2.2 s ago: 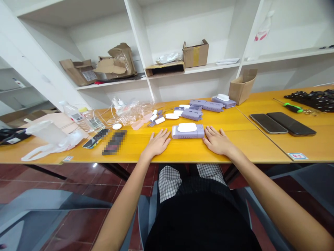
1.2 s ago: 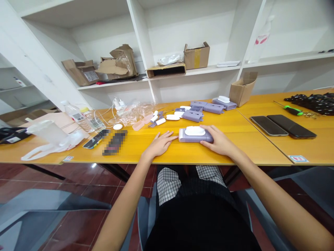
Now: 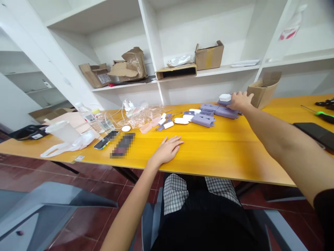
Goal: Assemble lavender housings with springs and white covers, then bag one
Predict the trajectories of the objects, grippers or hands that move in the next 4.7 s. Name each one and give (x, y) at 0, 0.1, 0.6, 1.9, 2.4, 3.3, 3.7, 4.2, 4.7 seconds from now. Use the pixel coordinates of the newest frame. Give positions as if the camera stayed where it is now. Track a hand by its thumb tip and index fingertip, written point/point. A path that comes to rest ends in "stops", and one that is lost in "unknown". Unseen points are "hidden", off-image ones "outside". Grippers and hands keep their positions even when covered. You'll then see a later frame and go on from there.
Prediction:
lavender housing with white cover: (227, 100) (225, 101) (225, 107) stops
lavender housing: (226, 112) (226, 112) (221, 116) (204, 138) (204, 138) (207, 142) (208, 143) (207, 146) (208, 147)
small white insert: (169, 125) (169, 125) (169, 125) (169, 125) (169, 125) (171, 126) (185, 140) (189, 148) (190, 149)
left hand: (178, 147)/(184, 143) (178, 147)/(184, 143) (179, 146)/(184, 142) (179, 145)/(181, 137) (175, 141)/(175, 134) (173, 130)/(173, 120) (188, 145)/(186, 134) (192, 153)/(190, 138) (192, 153)/(190, 136)
right hand: (225, 104)/(235, 97) (223, 104)/(234, 99) (222, 110)/(222, 110) (230, 141)/(228, 134) (228, 141)/(228, 135) (210, 150)/(208, 140) (210, 152)/(208, 138) (211, 155)/(207, 137) (212, 155)/(206, 138)

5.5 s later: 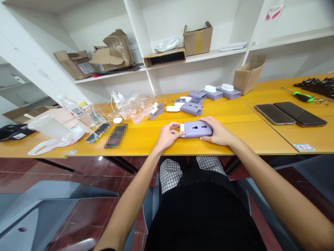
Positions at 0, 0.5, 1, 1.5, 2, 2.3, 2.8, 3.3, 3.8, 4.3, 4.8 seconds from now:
small white insert: (182, 129) (183, 133) stops
left hand: (186, 135)/(181, 127) (184, 141)/(185, 130) (186, 144)/(186, 136) (186, 142)/(187, 135) (186, 142)/(187, 135) (186, 143)/(187, 135) (186, 142)/(187, 135) (186, 141)/(187, 135) (186, 142)/(187, 135) (187, 144)/(188, 133) (184, 141)/(189, 129)

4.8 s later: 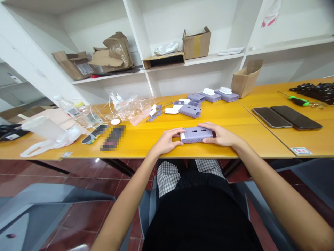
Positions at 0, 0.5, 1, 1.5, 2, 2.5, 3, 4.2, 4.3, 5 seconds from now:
left hand: (183, 144)/(187, 132) (183, 143)/(187, 130) (183, 143)/(187, 129) (184, 143)/(186, 129) (184, 143)/(186, 129) (183, 142)/(187, 130) (183, 140)/(186, 130) (180, 137)/(178, 138) (180, 137)/(179, 138) (178, 137)/(180, 136)

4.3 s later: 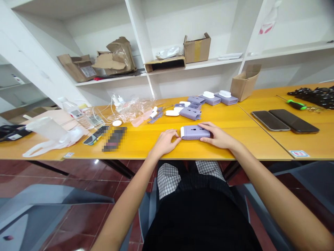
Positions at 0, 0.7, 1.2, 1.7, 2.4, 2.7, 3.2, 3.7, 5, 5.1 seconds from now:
small white insert: (182, 132) (182, 131) (183, 131) (181, 132) (182, 131) (182, 132) (181, 132) (181, 133) (180, 139) (181, 139)
translucent pink cap: (137, 122) (137, 122) (137, 122) (137, 122) (140, 124) (163, 130) (174, 135) (177, 134) (178, 139) (179, 140)
left hand: (180, 139)/(179, 140) (179, 139)/(181, 138) (179, 139)/(182, 135) (165, 129)/(164, 122) (143, 126)/(140, 123) (165, 136)/(163, 125) (175, 144)/(173, 128) (179, 144)/(177, 127) (179, 149)/(181, 132) (178, 148)/(181, 132)

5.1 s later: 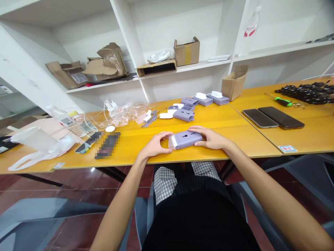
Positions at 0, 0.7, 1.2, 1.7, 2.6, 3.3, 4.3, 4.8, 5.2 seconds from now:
lavender housing: (188, 139) (188, 137) (187, 137) (187, 137) (182, 134) stops
small white insert: (174, 142) (174, 140) (174, 139) (173, 139) (169, 133) stops
translucent pink cap: (172, 142) (171, 140) (171, 140) (171, 140) (168, 136) stops
white oval cover: (166, 116) (166, 116) (166, 116) (166, 116) (166, 116) (166, 116) (167, 115) (168, 122) (172, 119)
left hand: (172, 151)/(175, 134) (179, 149)/(174, 133) (178, 148)/(173, 132) (179, 149)/(174, 132) (171, 138)/(168, 127) (162, 138)/(162, 132) (166, 122)/(166, 113) (167, 126)/(170, 119) (173, 121)/(169, 115)
right hand: (194, 143)/(186, 130) (193, 143)/(186, 129) (193, 142)/(186, 129) (191, 143)/(185, 130) (192, 139)/(187, 123) unknown

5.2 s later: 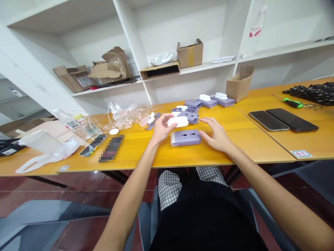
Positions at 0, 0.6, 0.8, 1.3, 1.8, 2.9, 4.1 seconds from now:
white oval cover: (178, 122) (190, 133) (190, 133) (191, 133) (191, 132) (192, 135) (194, 135)
left hand: (178, 124)/(174, 118) (188, 135)/(188, 129) (186, 142)/(186, 130) (184, 139)/(184, 132) (186, 140)/(184, 132) (188, 143)/(185, 132) (188, 142)/(187, 134)
right hand: (201, 131)/(198, 120) (197, 135)/(194, 130) (197, 134)/(194, 131) (198, 132)/(196, 135) (200, 132)/(197, 131) stops

